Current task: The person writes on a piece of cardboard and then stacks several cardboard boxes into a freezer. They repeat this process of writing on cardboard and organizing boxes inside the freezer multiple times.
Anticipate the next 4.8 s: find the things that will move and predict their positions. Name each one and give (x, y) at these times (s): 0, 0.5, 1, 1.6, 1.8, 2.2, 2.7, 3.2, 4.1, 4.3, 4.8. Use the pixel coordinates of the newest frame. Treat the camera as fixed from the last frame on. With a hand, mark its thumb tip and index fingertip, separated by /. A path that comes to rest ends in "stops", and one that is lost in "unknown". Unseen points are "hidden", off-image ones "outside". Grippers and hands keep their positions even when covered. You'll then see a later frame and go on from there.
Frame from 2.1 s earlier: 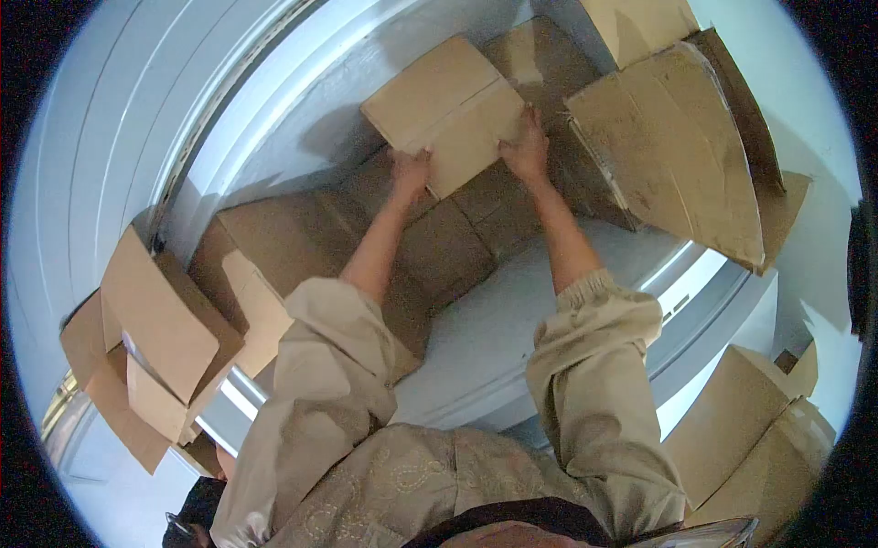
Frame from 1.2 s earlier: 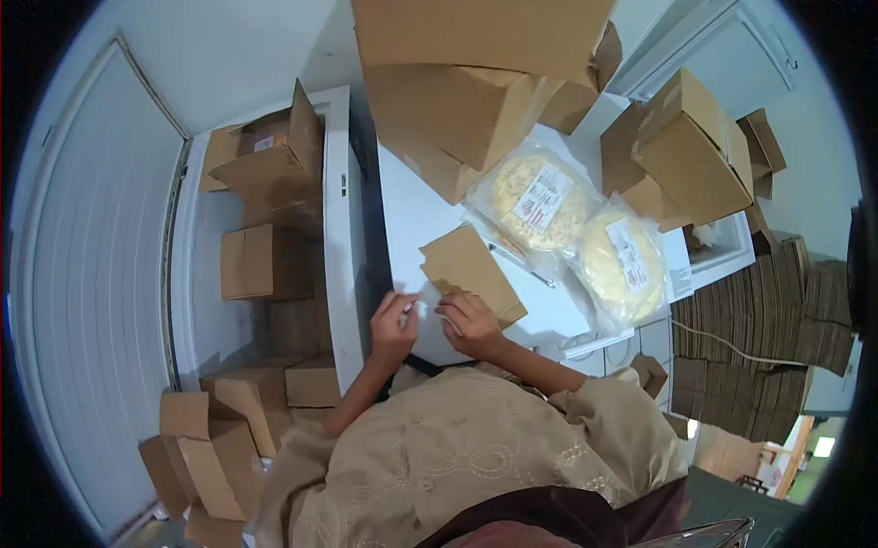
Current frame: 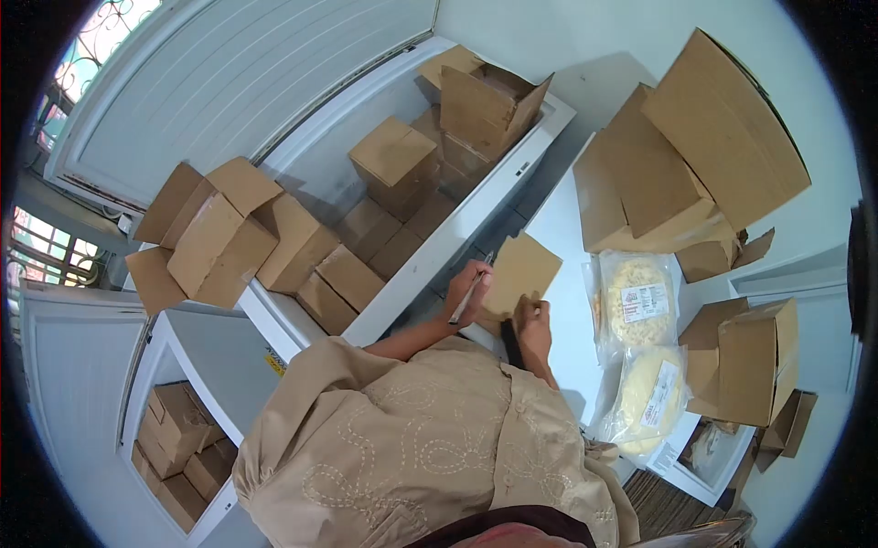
clear ballpoint pen: (471, 289) (518, 240) (554, 259) (562, 273) (563, 274) (564, 274) (562, 272) (551, 268) (556, 269) stops
left hand: (490, 277)/(487, 269) (543, 242)/(544, 235) (570, 277)/(570, 274) stops
right hand: (515, 321)/(524, 298) (521, 314)/(541, 288) (528, 335)/(542, 313) stops

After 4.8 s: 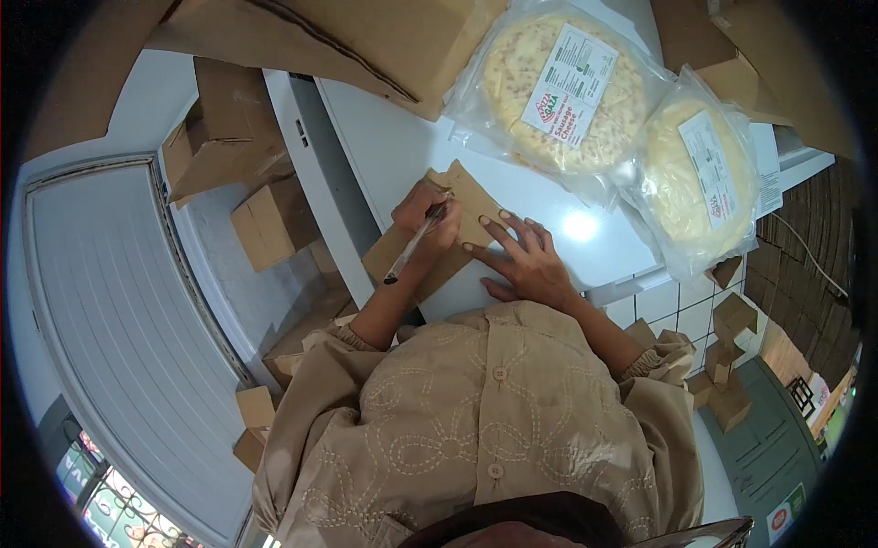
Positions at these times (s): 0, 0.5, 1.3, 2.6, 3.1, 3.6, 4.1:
clear ballpoint pen: (417, 238) (417, 239) (427, 248) (428, 251) (427, 253) (418, 245) (379, 252)
left hand: (452, 198)/(441, 202) (452, 202)/(444, 205) (460, 208)/(450, 211) (468, 212)/(457, 214) (468, 215)/(456, 216) (449, 205)/(440, 201) (399, 212)/(402, 208)

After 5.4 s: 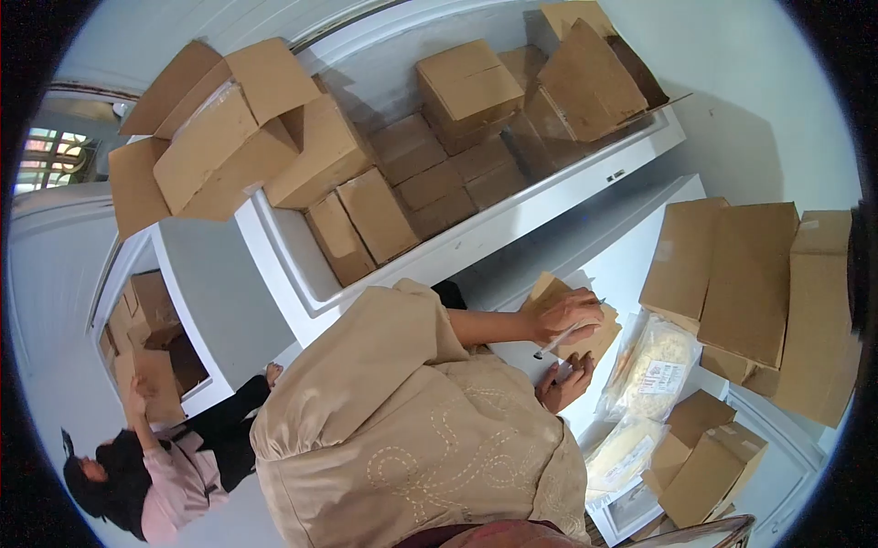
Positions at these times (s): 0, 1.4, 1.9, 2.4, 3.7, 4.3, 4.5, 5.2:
clear ballpoint pen: (568, 329) (397, 209) (350, 200) (383, 212) (316, 212) (353, 185) (374, 200) (358, 216)
cardboard box with loose flaps: (361, 225) (360, 219) (373, 217) (382, 215) (365, 220) (379, 207) (371, 214) (384, 211)
left hand: (592, 330)/(597, 320) (392, 224)/(395, 219) (351, 210)/(341, 216) (388, 226)/(382, 209) (344, 205)/(345, 185) (364, 185)/(347, 184) (375, 215)/(360, 186) (366, 222)/(357, 206)
right hand: (558, 363)/(579, 356) (561, 364)/(586, 353) (572, 346)/(594, 341) (561, 359)/(584, 351) (568, 352)/(591, 346) stops

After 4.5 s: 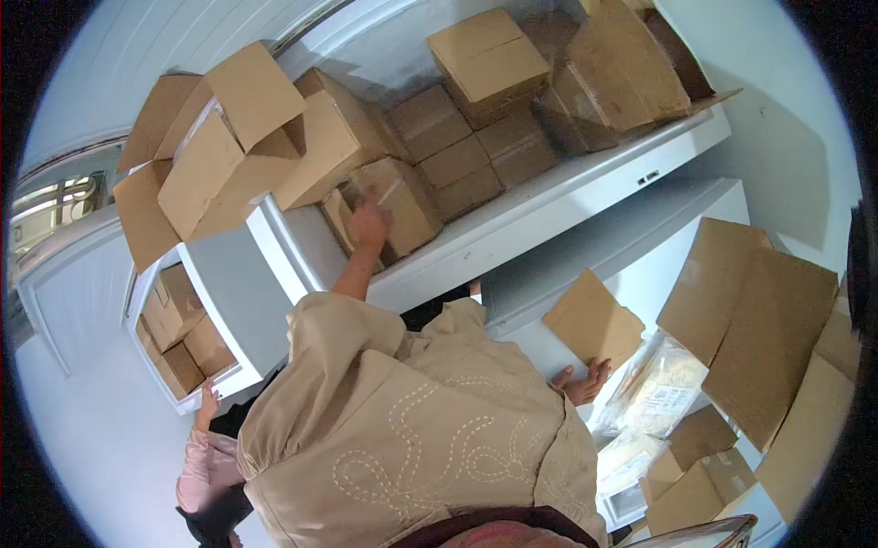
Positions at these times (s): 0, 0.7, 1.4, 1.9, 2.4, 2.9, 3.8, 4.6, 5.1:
clear ballpoint pen: (386, 196) (371, 211) (575, 350) (584, 365) (587, 371) (588, 369) (586, 370) (580, 362) (578, 360)
left hand: (388, 211)/(370, 182) (380, 217)/(370, 200) (601, 368)/(598, 365) (605, 372)/(606, 370) (609, 372)/(609, 371) (607, 373)/(608, 372) (605, 376)/(604, 376) (600, 368)/(600, 367) (593, 369)/(594, 368)
right hand: (573, 365)/(598, 360) (573, 370)/(597, 364) (550, 400)/(574, 390) stops

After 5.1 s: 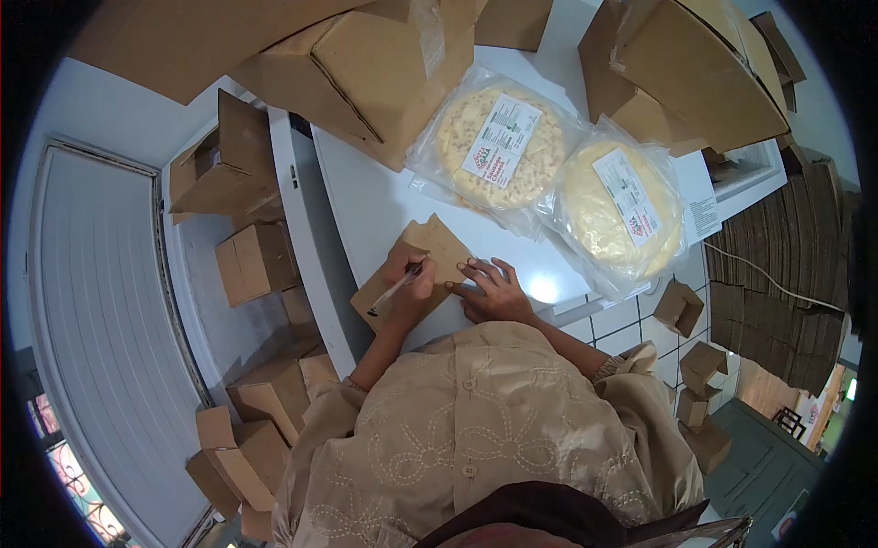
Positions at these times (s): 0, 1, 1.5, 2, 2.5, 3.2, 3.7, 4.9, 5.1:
clear ballpoint pen: (398, 285) (409, 294) (410, 294) (421, 288) (417, 292) (385, 280) (394, 280) stops
left hand: (427, 260)/(420, 262) (435, 261)/(429, 264) (440, 262)/(432, 262) (434, 264)/(426, 268) (437, 266)/(430, 268) (408, 248)/(401, 251) (415, 249)/(407, 248) (418, 255)/(407, 257) (418, 253)/(411, 256)

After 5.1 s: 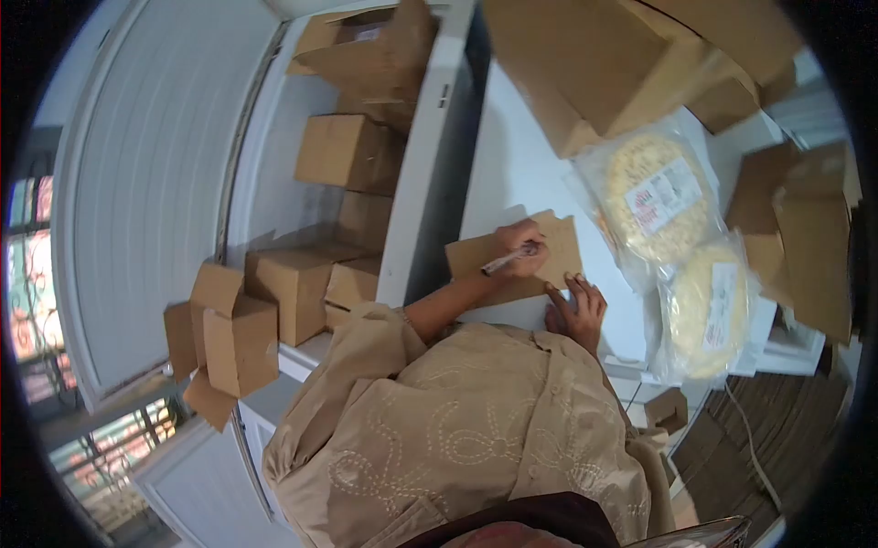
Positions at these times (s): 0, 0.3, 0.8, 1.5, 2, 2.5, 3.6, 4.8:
clear ballpoint pen: (509, 259) (507, 258) (506, 259) (509, 271) (507, 276) (508, 277) (509, 278) (402, 315)
left hand: (543, 244)/(537, 242) (542, 242)/(535, 241) (543, 247)/(538, 244) (543, 260)/(538, 257) (540, 264)/(536, 260) (541, 263)/(538, 260) (543, 268)/(540, 265) (413, 284)/(408, 284)

